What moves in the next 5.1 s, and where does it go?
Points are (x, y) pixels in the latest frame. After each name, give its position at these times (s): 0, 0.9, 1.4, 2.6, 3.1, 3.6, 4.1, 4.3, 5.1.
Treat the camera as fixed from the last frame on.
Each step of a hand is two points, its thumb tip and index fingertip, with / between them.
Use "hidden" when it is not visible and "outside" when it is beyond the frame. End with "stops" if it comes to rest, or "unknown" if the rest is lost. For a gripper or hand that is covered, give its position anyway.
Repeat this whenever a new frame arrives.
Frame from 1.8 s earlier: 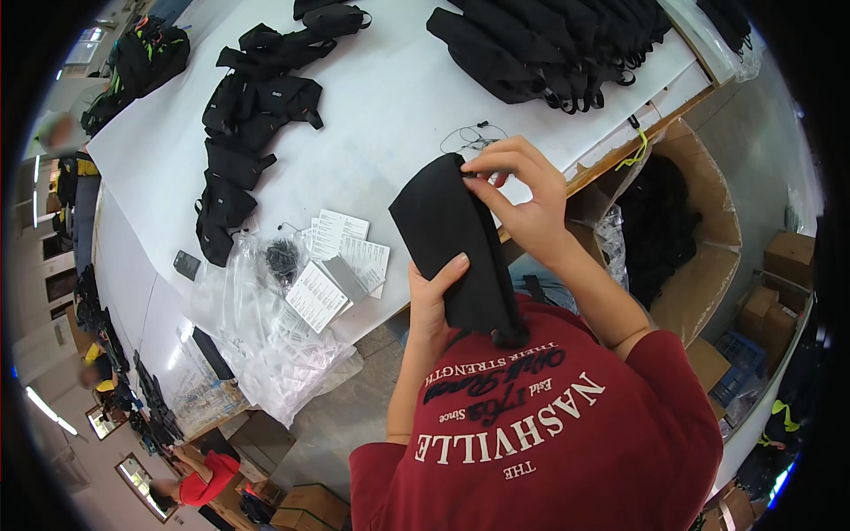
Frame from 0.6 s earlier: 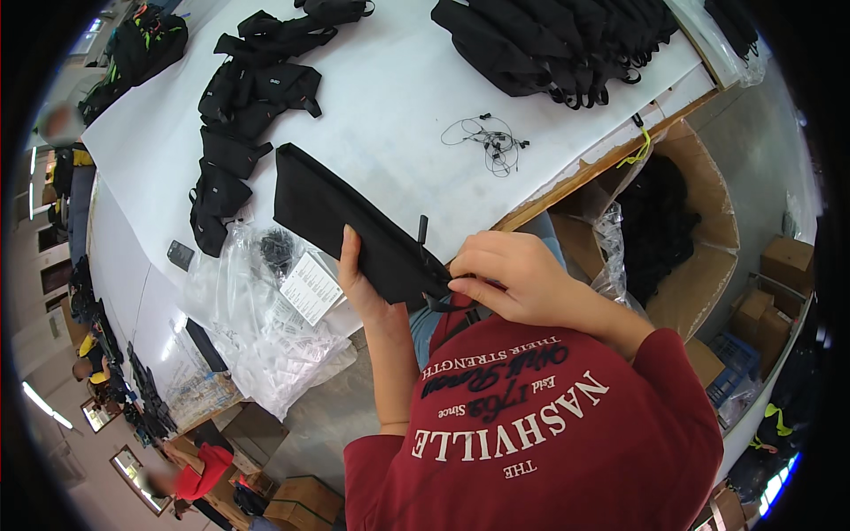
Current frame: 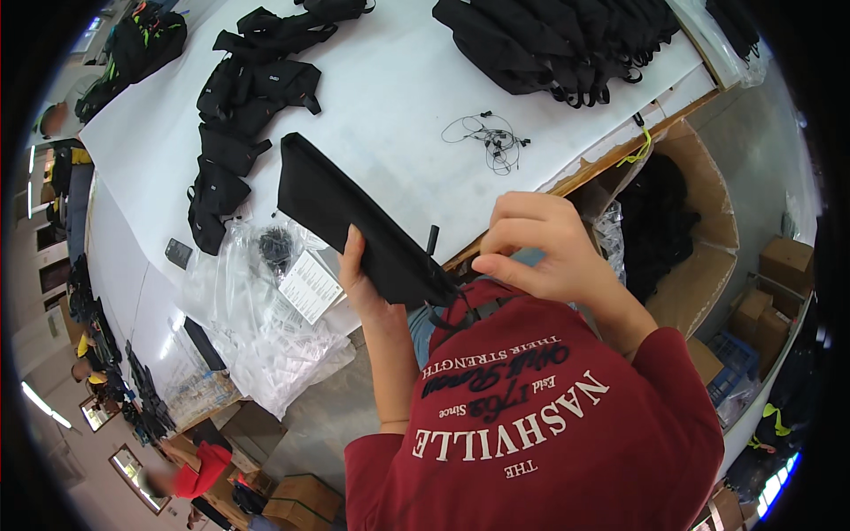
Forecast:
black zip pouch: (359, 222) (383, 224) (385, 217) (417, 235) (431, 216) (440, 272) (583, 11) outside outside
left hand: (339, 226)/(357, 212) (374, 227)/(385, 213) (387, 228)/(380, 204) (417, 246)/(412, 225) (381, 243)/(386, 214) (380, 279)/(374, 258) (284, 271)/(283, 253) (270, 292)/(270, 278) (276, 288)/(265, 282)
right hand: (473, 282)/(484, 264) (462, 294)/(462, 284) (466, 278)/(457, 268) (482, 227)/(458, 189) (476, 259)/(450, 208) (515, 259)/(482, 229) (645, 47)/(647, 27) outside (613, 27)/outside

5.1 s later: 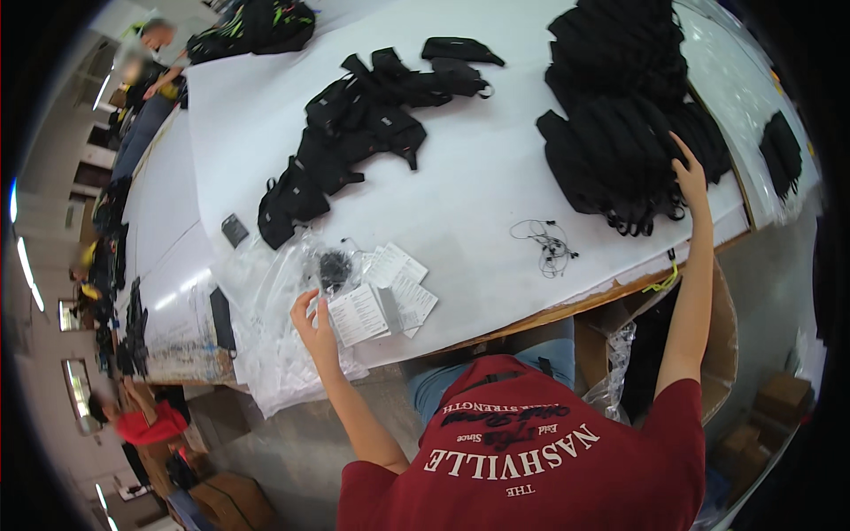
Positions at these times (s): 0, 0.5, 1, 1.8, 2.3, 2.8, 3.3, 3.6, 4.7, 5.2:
handful of small white sachets: hidden hidden hidden hidden hidden (281, 294) (233, 316) (300, 247) (472, 232) (472, 232)
left hand: (322, 301)/(314, 292) (303, 313)/(289, 310) (301, 299)/(294, 298) (273, 322)/(271, 321) (313, 304)/(288, 283) (284, 291)/(276, 300) (231, 302)/(233, 300) (303, 237)/(306, 237) (327, 295)/(315, 270) (306, 281)/(303, 275)
right hand: (674, 166)/(669, 135) (578, 234)/(576, 218) (552, 273)/(553, 255) (545, 266)/(541, 264) (542, 262)/(538, 261) (549, 259)/(544, 258) (547, 261)/(543, 261) stops

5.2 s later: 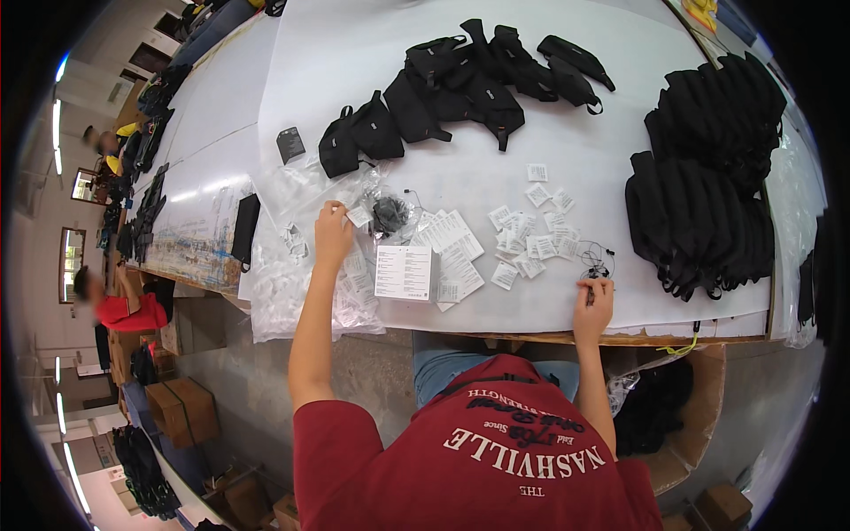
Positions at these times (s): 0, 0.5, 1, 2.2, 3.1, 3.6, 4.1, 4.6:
black zip pouch: (337, 147) (337, 147) (337, 147) (337, 147) (334, 151) (371, 114) (425, 117) (442, 122)
bunch of black pouches: (454, 89) (454, 89) (454, 89) (454, 89) (444, 91) (453, 88) (469, 83) (471, 88)
left hand: (347, 221)/(347, 214) (387, 186)/(390, 188) (363, 228)/(351, 217) (360, 197)/(357, 196) (399, 140)/(357, 135) (383, 112)/(377, 114) (443, 95)/(402, 81) (463, 106)/(417, 73)
right hand: (585, 289)/(582, 285) (585, 289)/(582, 286) (584, 289)/(582, 285) (585, 288)/(582, 286) (584, 292)/(582, 290) (580, 293)/(578, 291) (586, 229)/(590, 217) (547, 83)/(574, 52)

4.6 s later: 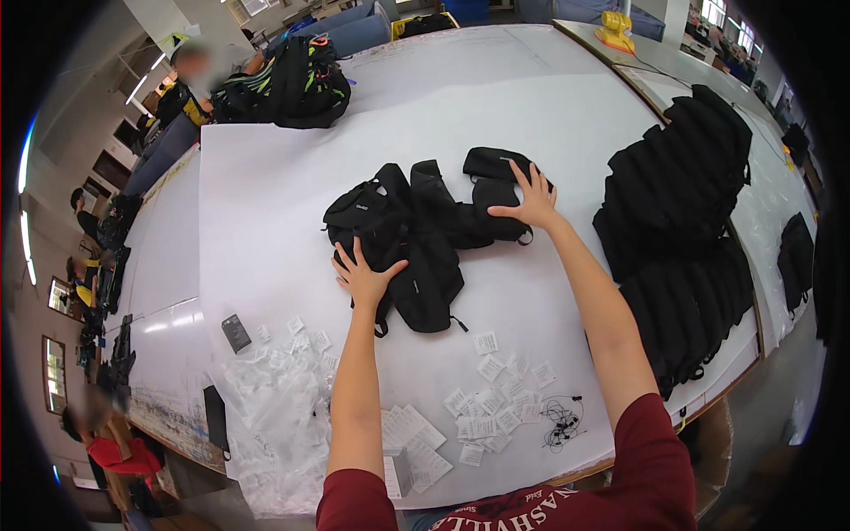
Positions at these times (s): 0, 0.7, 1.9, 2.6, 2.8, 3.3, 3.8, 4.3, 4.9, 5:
black zip pouch: (388, 285) (383, 292) (404, 364) stops
bunch of black pouches: (412, 236) (406, 236) (446, 297) stops
black pouch with white logo: (502, 166) (443, 171) (494, 227) stops
black pouch with loop: (499, 212) (476, 231) (534, 325) stops
black and white hang tag: hidden hidden hidden (372, 457) (370, 458) (436, 479) (467, 490) (467, 492) (475, 506) (477, 506)
thin black tag string: hidden hidden hidden (601, 420) (594, 427) (555, 461) (490, 485) (494, 482) (499, 489) (500, 491)
left hand: (407, 261)/(352, 232) (405, 269)/(360, 240) (381, 416)/(354, 381) (380, 459)/(341, 435) (369, 462)/(333, 440) (443, 485)/(425, 453) (478, 488)/(477, 483) (480, 488)/(475, 483) (490, 498)/(486, 496) (489, 500)/(486, 498)
right hand: (489, 213)/(513, 161) (449, 191)/(458, 173) (574, 399)/(571, 389) (614, 418)/(611, 411) (612, 430)/(608, 421) (560, 472)/(561, 474) (494, 491)/(494, 485) (498, 490)/(499, 486) (505, 494)/(507, 491) (506, 495)/(509, 490)

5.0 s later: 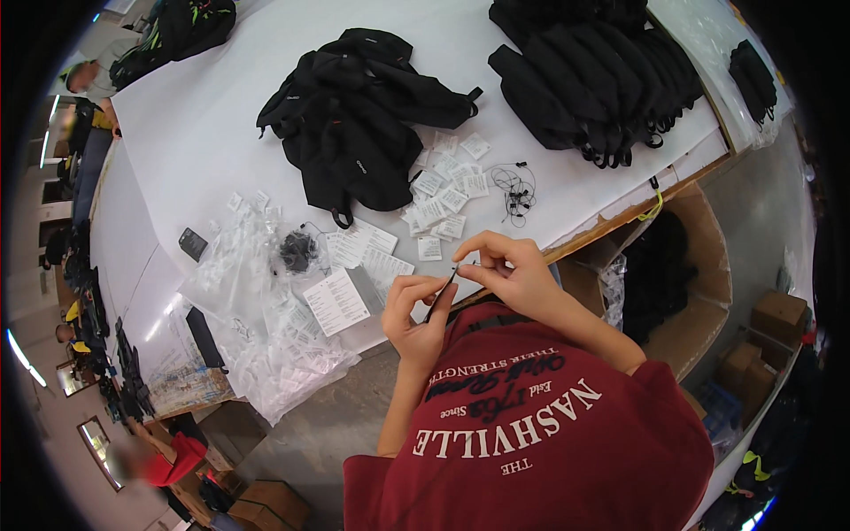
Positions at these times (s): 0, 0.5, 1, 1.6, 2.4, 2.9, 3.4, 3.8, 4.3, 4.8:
black zip pouch: (325, 185) (325, 185) (325, 185) (319, 186) (387, 209) (397, 236) stops
black and white hang tag: (440, 297) (457, 306) (462, 276) (488, 247) (469, 245) (452, 243) (463, 276) (438, 269) (462, 287) (489, 298)
thin black tag string: (456, 268) (453, 281) (455, 259) (483, 243) (436, 235) (445, 239) (431, 248) (439, 262) (448, 271) (462, 280)
left hand: (450, 286)/(442, 280) (445, 286)/(445, 279) (445, 256)/(443, 254) (342, 225)/(321, 229) (432, 242)/(429, 221) (412, 247)/(413, 239) (424, 258)/(426, 254) (423, 254)/(427, 254) (438, 278)/(439, 278) (458, 287)/(455, 289)
right hand: (464, 272)/(464, 264) (461, 286)/(462, 278) (471, 255)/(464, 260) (489, 252)/(486, 254) (449, 242)/(445, 235) (488, 233)/(487, 224) (442, 246)/(442, 230) (455, 277)/(449, 270) (457, 271)/(459, 269) (472, 281)/(471, 279)

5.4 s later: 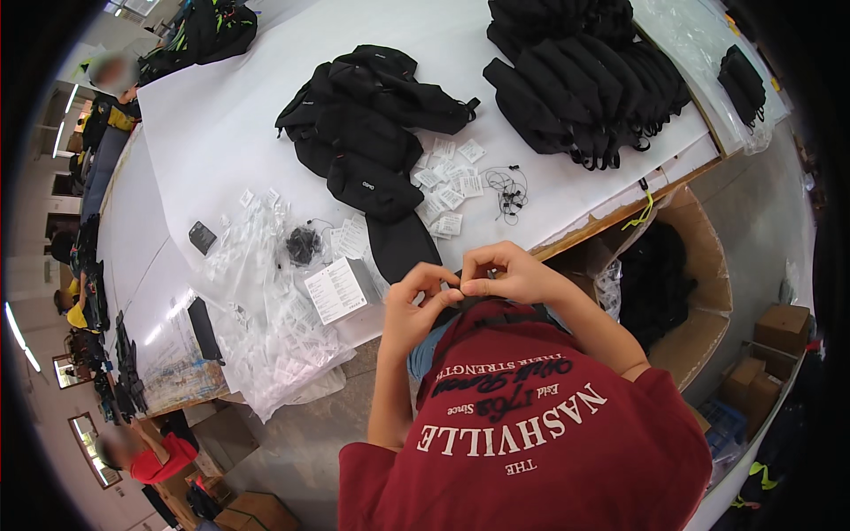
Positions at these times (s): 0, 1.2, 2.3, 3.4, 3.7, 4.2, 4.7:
black zip pouch: (405, 248) (465, 276) (452, 329) (483, 328) (484, 326) (491, 310) (482, 303)
black and white hang tag: hidden hidden (513, 313) (556, 186) (548, 193) (528, 202) (485, 280)
thin black tag string: (454, 281) hidden hidden (559, 245) (556, 246) hidden hidden
left hand: (459, 289)/(451, 284) (449, 293)/(446, 280) (436, 340)/(427, 333) (480, 347)/(472, 331) (482, 345)/(472, 331) (481, 324)/(476, 309) (483, 322)/(484, 309)
right hand: (465, 290)/(470, 290) (477, 258)/(487, 253) (502, 327)/(501, 307) (562, 180)/(551, 196) (556, 179)/(543, 201) (526, 182)/(526, 211) (484, 300)/(508, 283)

